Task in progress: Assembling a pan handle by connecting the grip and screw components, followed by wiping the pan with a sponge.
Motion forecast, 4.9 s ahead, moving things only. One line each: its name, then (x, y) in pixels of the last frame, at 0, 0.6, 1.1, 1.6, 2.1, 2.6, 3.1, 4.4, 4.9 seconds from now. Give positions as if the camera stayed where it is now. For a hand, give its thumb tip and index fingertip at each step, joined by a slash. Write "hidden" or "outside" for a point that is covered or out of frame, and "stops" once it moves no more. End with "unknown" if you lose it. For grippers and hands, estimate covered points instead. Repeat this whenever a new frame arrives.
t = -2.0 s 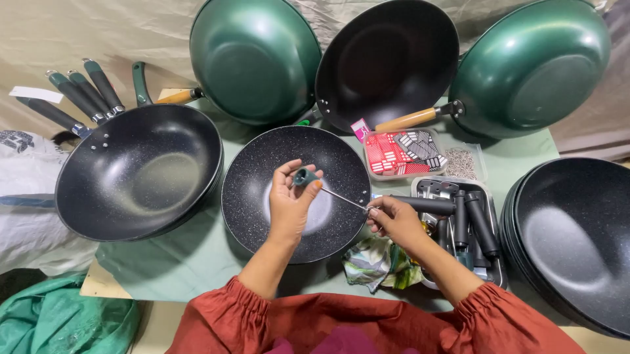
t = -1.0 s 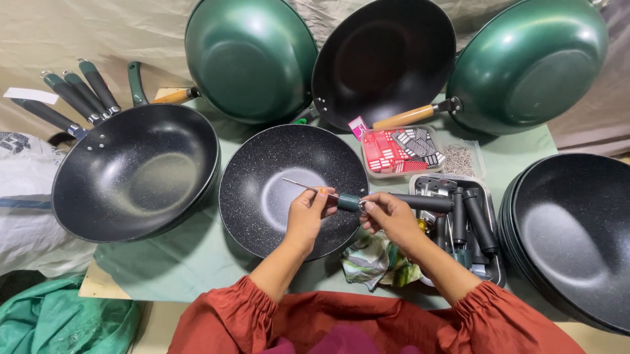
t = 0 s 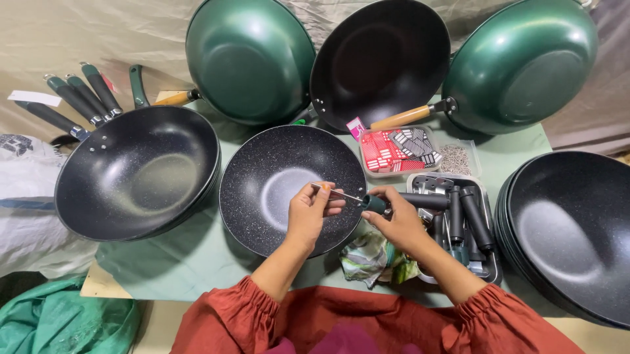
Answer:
dark green handle end cap: (375, 204) hidden hidden hidden (454, 201) stops
long metal eye screw: (346, 196) (422, 199) (483, 201) (471, 207) hidden hidden hidden hidden hidden
left hand: (325, 184)/(334, 185) (350, 202)/(348, 196) (352, 210)/(353, 202) (351, 210)/(352, 202) (349, 210)/(348, 200) (349, 211)/(349, 201) (355, 209)/(355, 199) (374, 203)/(375, 188) (374, 202)/(375, 188)
right hand: (365, 214)/(370, 192) (420, 201)/(416, 195) (511, 212)/(508, 206) (493, 215)/(492, 210) (450, 210)/(451, 202) (440, 211)/(442, 191) (443, 214)/(445, 191) (448, 209)/(448, 190) (447, 206)/(447, 189)

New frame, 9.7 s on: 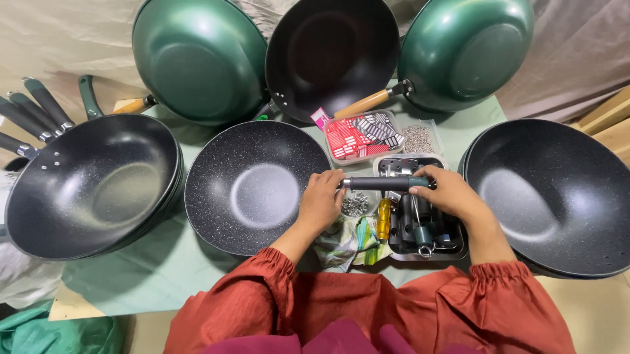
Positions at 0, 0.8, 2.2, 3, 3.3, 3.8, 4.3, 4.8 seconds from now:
right hand: (413, 191)/(414, 177) (414, 202)/(416, 178) (409, 203)/(415, 179) (411, 200)/(414, 181) (411, 206)/(417, 179) (409, 189)/(410, 173) stops

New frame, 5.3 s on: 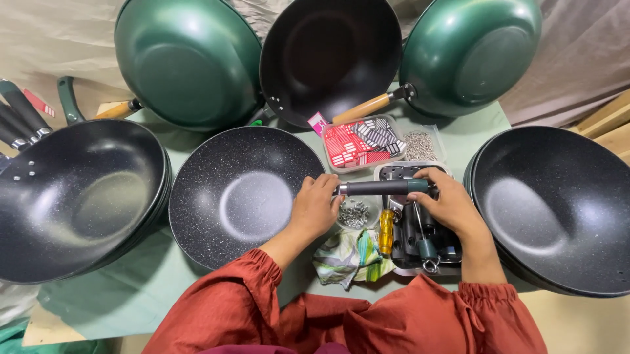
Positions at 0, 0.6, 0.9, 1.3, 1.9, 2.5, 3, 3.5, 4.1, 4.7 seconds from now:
right hand: (411, 195)/(414, 175) (411, 194)/(414, 174) (411, 191)/(415, 174) (413, 192)/(418, 172) (417, 198)/(422, 177) (418, 195)/(426, 177) (423, 188)/(426, 176) stops

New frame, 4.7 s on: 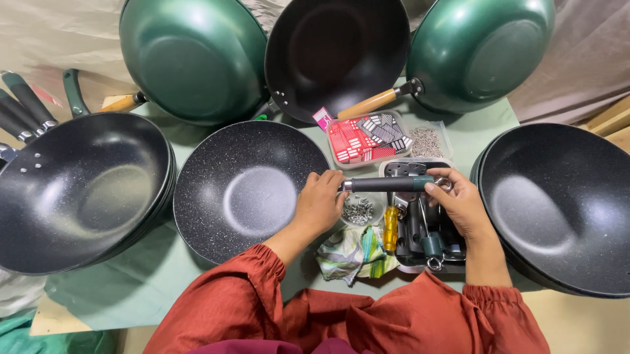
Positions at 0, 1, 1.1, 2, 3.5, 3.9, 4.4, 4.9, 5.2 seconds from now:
right hand: (428, 187)/(432, 173) (445, 186)/(438, 175) (446, 178)/(436, 177) stops

